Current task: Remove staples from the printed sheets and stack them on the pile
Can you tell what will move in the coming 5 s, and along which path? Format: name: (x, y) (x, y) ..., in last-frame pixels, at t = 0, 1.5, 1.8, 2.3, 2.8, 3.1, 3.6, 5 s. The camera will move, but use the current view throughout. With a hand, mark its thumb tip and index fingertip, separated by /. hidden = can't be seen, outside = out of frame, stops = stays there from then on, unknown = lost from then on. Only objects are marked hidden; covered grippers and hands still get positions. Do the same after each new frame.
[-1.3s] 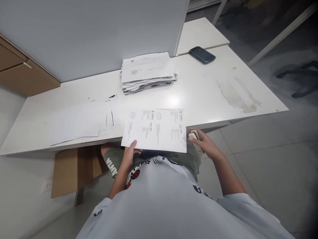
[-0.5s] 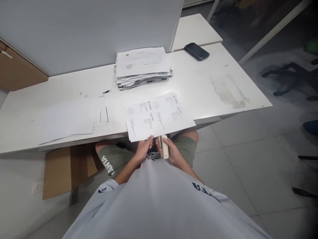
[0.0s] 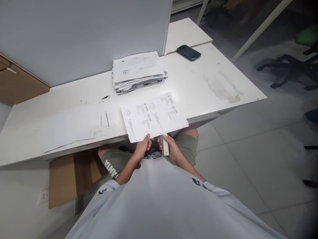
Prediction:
cream stapler: (165, 145) (163, 148) (163, 149) (164, 149) (165, 148) (171, 145) (178, 143) (175, 146)
receipt sheets with oval stamps: (155, 117) (157, 119) (156, 121) (157, 120) (164, 114) (154, 54) hidden (126, 73)
left hand: (150, 133)/(152, 142) (152, 137)/(150, 148) (152, 139)/(150, 147) (150, 140)/(149, 147) (152, 135)/(150, 143) (139, 86)/(136, 94) unknown
right hand: (163, 135)/(160, 140) (161, 139)/(158, 144) (161, 137)/(158, 146) (160, 137)/(157, 146) (163, 135)/(160, 144) (170, 135)/(166, 135) (178, 134)/(178, 137) (173, 137)/(176, 139)

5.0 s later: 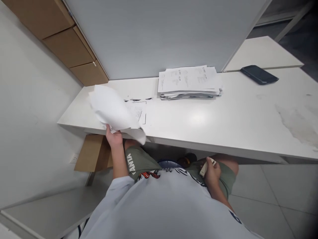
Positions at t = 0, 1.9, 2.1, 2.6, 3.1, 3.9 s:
cream stapler: (206, 167) (189, 158) (181, 154) (194, 165) (217, 158) (223, 168)
black-bordered certificate sheets: hidden hidden (162, 72) (172, 138) (177, 137) (185, 131)
blank white sheets: (114, 110) hidden (107, 113) stops
right hand: (207, 157)/(208, 161) (186, 149)/(189, 152) (176, 147)/(177, 146) (197, 150)/(190, 149) (207, 150)/(210, 148) (214, 155)/(209, 155)

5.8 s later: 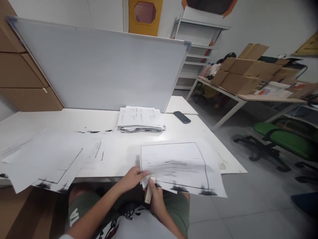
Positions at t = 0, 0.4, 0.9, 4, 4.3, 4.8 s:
cream stapler: (151, 195) (161, 192) hidden (191, 221) (188, 219) (187, 220)
black-bordered certificate sheets: (178, 168) (160, 123) (142, 116) (142, 118) stops
blank white sheets: (42, 157) (42, 157) (42, 157) (21, 125) (68, 124) (127, 159)
left hand: (150, 173)/(147, 182) (139, 118)/(138, 120) (125, 117)/(121, 117) (12, 165)/(15, 158) (59, 174)/(58, 169) (105, 178)/(103, 170)

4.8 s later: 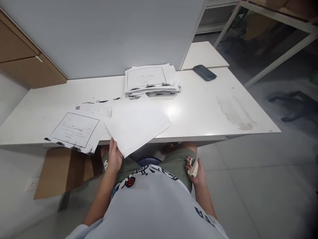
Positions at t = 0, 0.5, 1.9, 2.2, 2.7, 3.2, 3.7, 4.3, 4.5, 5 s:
cream stapler: (193, 167) (194, 166) (151, 163) (153, 163) (153, 166) (152, 168) (158, 170) (209, 173) (202, 172) (179, 162)
blank white sheets: (137, 124) (140, 130) (146, 126) (142, 123) (154, 128) (157, 132) (173, 134) (153, 110) (153, 110) (177, 104)
left hand: (118, 141)/(116, 135) (128, 147)/(115, 135) (136, 150)/(122, 140) (137, 151)/(125, 139) (146, 156)/(140, 140) (143, 151)/(145, 143) (150, 149)/(152, 141) (140, 121)/(139, 113) (140, 122)/(139, 114) (145, 97)/(149, 82)
right hand: (197, 158)/(190, 156) (198, 155)/(191, 157) (145, 157)/(143, 160) (148, 154)/(146, 156) (147, 156)/(148, 164) (146, 158)/(147, 165) (153, 160)/(152, 164) (213, 162)/(207, 159) (207, 162)/(200, 161) (180, 151)/(177, 151)

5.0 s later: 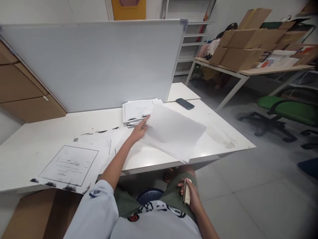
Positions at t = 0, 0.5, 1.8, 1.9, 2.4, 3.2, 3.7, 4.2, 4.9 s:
cream stapler: (187, 191) (189, 191) (191, 193) (191, 192) (187, 192) (170, 187) (170, 185) (176, 193) (170, 188)
blank white sheets: (174, 131) (147, 112) (150, 114) stops
black-bordered certificate sheet: (70, 167) (70, 167) (82, 156) (82, 156) (95, 158) (126, 157) (134, 159) (141, 157) (149, 157)
invoice sheet with QR code: (98, 143) (98, 143) (98, 143) (98, 143) (120, 147) hidden hidden (113, 152) (116, 153)
left hand: (145, 126)/(147, 114) (131, 117)/(125, 107) (116, 161)/(105, 153) (115, 161)/(104, 154) (115, 159)/(115, 156) (142, 169)/(142, 161) (129, 179)/(128, 168) (135, 174)/(145, 165) (144, 178)/(156, 169)
right hand: (185, 178)/(181, 179) (188, 178)/(184, 180) (188, 180)/(186, 183) (188, 179)/(186, 182) (181, 179)/(180, 182) (162, 179)/(161, 165) (162, 179)/(161, 164) (169, 176)/(165, 182) (170, 172)/(165, 186)

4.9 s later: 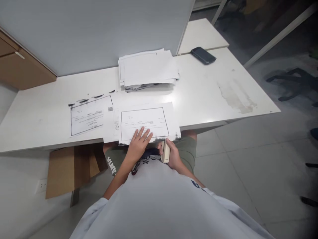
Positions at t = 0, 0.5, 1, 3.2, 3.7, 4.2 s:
cream stapler: (165, 151) (169, 143) (188, 150) (171, 149) (166, 148) (162, 146)
black-bordered certificate sheet: (147, 124) (145, 83) (160, 44) (144, 68) stops
invoice sheet with QR code: (114, 121) (136, 119) (136, 119) (138, 127) (139, 123) (136, 123)
left hand: (142, 142)/(153, 135) (105, 101)/(110, 79) (144, 71)/(152, 59) (149, 132)/(158, 123) (152, 135)/(162, 128) (148, 134)/(158, 130)
right hand: (167, 138)/(161, 149) (173, 133)/(164, 132) (194, 140)/(188, 138) (164, 140)/(161, 144) unknown

